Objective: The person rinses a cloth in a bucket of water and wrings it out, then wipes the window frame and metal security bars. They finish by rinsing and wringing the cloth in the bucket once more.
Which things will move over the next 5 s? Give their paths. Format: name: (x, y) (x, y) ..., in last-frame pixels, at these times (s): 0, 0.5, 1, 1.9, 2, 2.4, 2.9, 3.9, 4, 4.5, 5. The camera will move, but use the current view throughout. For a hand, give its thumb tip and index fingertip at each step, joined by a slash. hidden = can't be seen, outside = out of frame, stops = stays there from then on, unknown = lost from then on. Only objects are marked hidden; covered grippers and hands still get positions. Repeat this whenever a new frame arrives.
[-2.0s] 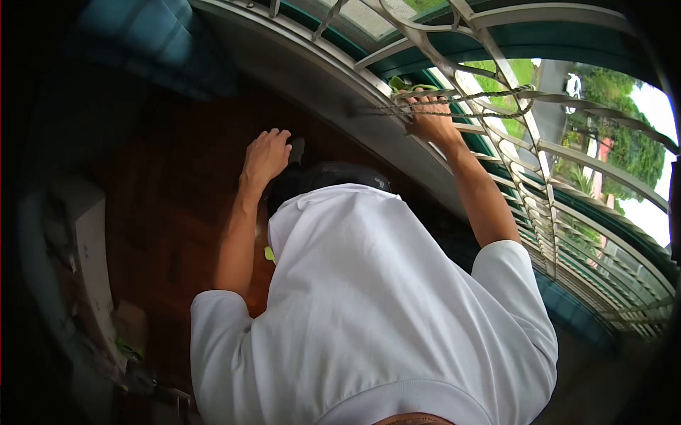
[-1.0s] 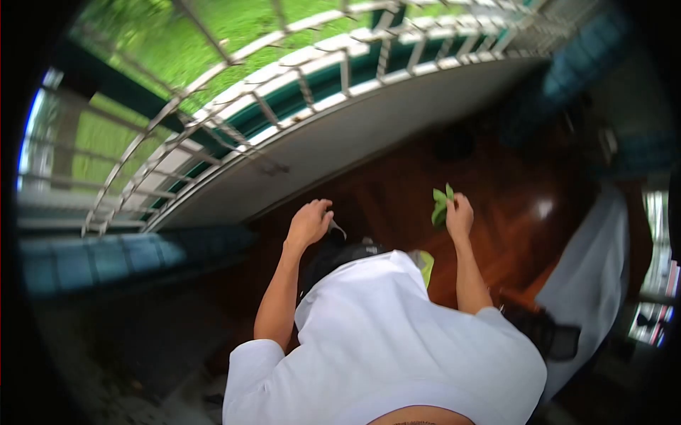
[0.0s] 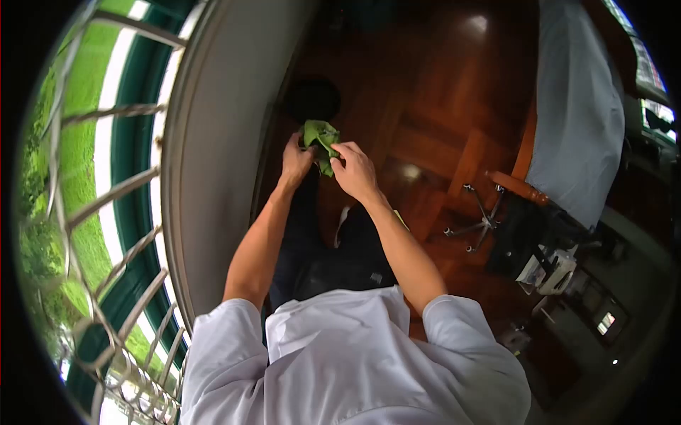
green cleaning cloth: (320, 142) (318, 117) (316, 102) (323, 106) (324, 106) (327, 108) (318, 123) (318, 111) (319, 108) (317, 115) (315, 119)
left hand: (315, 143)/(307, 133) (317, 111)/(311, 105) (313, 100)/(313, 100) (314, 104)/(312, 106) (317, 112)/(316, 116) (332, 101)/(330, 110) (310, 113)/(308, 108) (324, 98)/(323, 97) (325, 100)/(325, 99) (314, 94)/(315, 102) (309, 94)/(315, 110)
right hand: (334, 156)/(335, 146) (327, 107)/(326, 106) (326, 95)/(322, 105) (326, 96)/(323, 99) (328, 102)/(325, 108) (329, 104)/(322, 109) (326, 98)/(325, 99) (314, 109)/(312, 108) (312, 111)/(310, 110) (313, 115)/(311, 117) (309, 125)/(310, 123)

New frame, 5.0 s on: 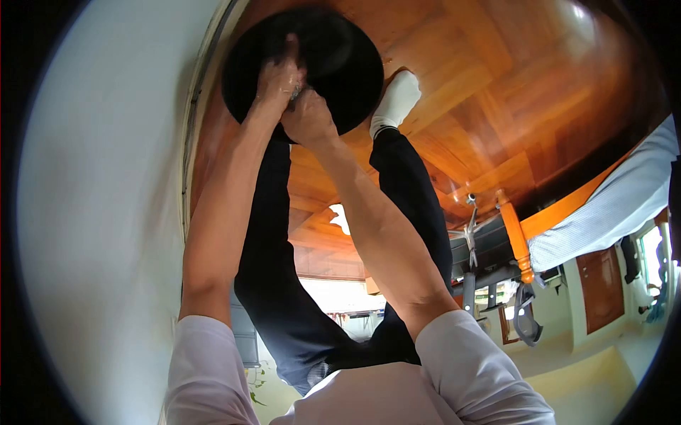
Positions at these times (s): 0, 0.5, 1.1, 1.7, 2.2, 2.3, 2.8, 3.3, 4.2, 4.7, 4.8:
green cleaning cloth: (297, 93) (287, 105) (339, 186) (336, 358) outside outside outside (220, 423) (211, 408) (197, 406) (194, 400)
left hand: (298, 31)/(301, 67) (282, 50)/(288, 65) (316, 149)/(294, 122) (343, 389)/(267, 353) outside outside outside outside/(222, 424) outside stops
right hand: (278, 104)/(284, 95) (291, 115)/(298, 112) (397, 260)/(401, 226) (564, 347)/(561, 325) (443, 376)/(446, 362) (370, 411)/(371, 400) outside/(244, 424) (220, 418)/(212, 415) (208, 415)/(198, 404) (197, 412)/(188, 405) (192, 405)/(186, 399)

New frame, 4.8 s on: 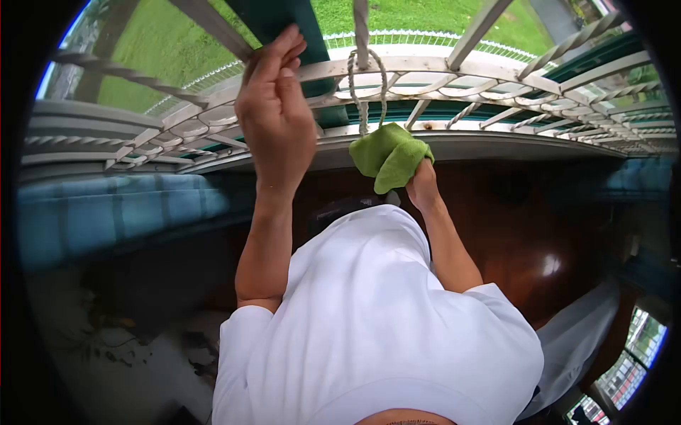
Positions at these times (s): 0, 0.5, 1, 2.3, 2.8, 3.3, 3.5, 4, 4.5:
green cleaning cloth: (389, 155) (380, 160) (397, 158) (372, 1) hidden hidden hidden hidden hidden
teal-framed sliding window panel with black latch: (275, 19) outside hidden hidden hidden hidden hidden hidden hidden
left hand: (289, 69)/(302, 31) (288, 54)/(292, 22) (300, 103)/(308, 76) (326, 179)/(335, 171) (321, 187)/(330, 178) unknown
right hand: (410, 146)/(391, 136) (391, 156)/(371, 156) (394, 184)/(381, 166) (352, 9)/outside unknown

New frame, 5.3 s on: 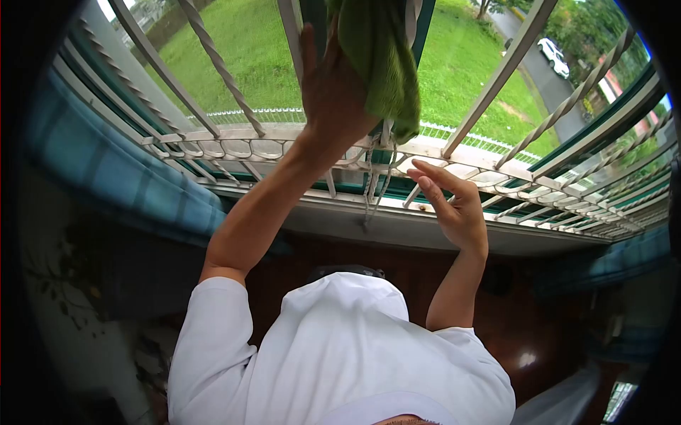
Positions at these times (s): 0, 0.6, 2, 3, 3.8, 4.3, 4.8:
green cleaning cloth: (383, 66) (381, 131) outside hidden hidden hidden hidden
left hand: (394, 84)/(388, 41) (381, 136)/(383, 104) (410, 23)/outside unknown
right hand: (423, 175)/(418, 157) (418, 162)/(407, 152) (498, 37)/(475, 5) unknown

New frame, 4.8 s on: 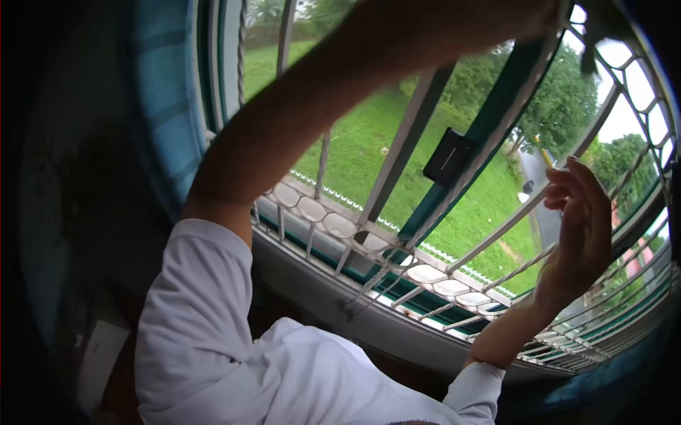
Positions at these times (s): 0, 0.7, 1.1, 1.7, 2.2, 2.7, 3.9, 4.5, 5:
green cleaning cloth: (604, 27) (355, 299) (354, 305) (348, 300) (353, 308) (371, 319) (419, 312) (417, 308) (404, 306)
teal-framed sliding window panel with black latch: (460, 161) (460, 161) (455, 161) (536, 214) (536, 213) (530, 210) hidden (553, 221) (553, 221)
left hand: (531, 61)/(538, 32) (205, 106)/(211, 103) (199, 108)/(216, 115) (252, 199)/(252, 192) (267, 196)/(256, 185) (267, 195)/(259, 190) (279, 204)/(280, 204) (279, 204)/(285, 208) (268, 198)/(282, 203)
right hand: (542, 202)/(554, 160) (368, 292)/(368, 282) (367, 303)/(368, 293) (358, 298)/(358, 290) (364, 308)/(364, 303) (379, 320)/(380, 314) (419, 311)/(427, 307) (409, 309)/(415, 309) (400, 307)/(401, 305)

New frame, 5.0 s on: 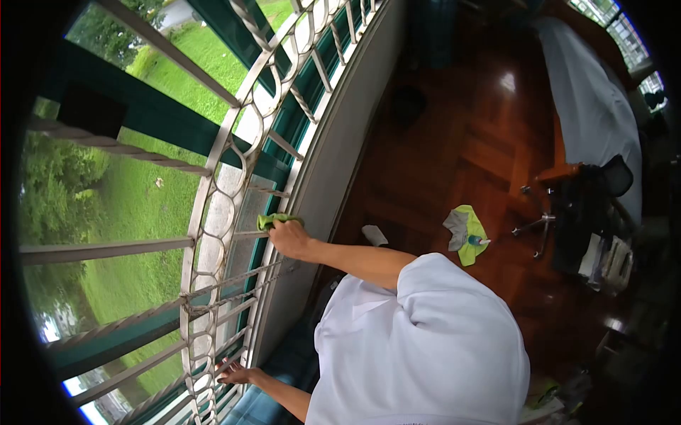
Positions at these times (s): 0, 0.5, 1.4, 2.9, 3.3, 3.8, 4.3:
green cleaning cloth: (275, 221) (274, 227) (272, 206) (270, 257) (268, 252) (275, 253) (289, 262)
left hand: (216, 380)/(215, 361) (213, 374)/(213, 361) (209, 380)/(213, 358) (233, 342)/(226, 338) (228, 339)/(226, 321) (236, 329)/(236, 316) (250, 316)/(236, 311)
right hand: (275, 227)/(274, 224) (278, 229)/(279, 225) (281, 215)/(282, 216) (266, 258)/(257, 236) (277, 258)/(260, 248) (279, 259)/(267, 236) (288, 261)/(275, 244)

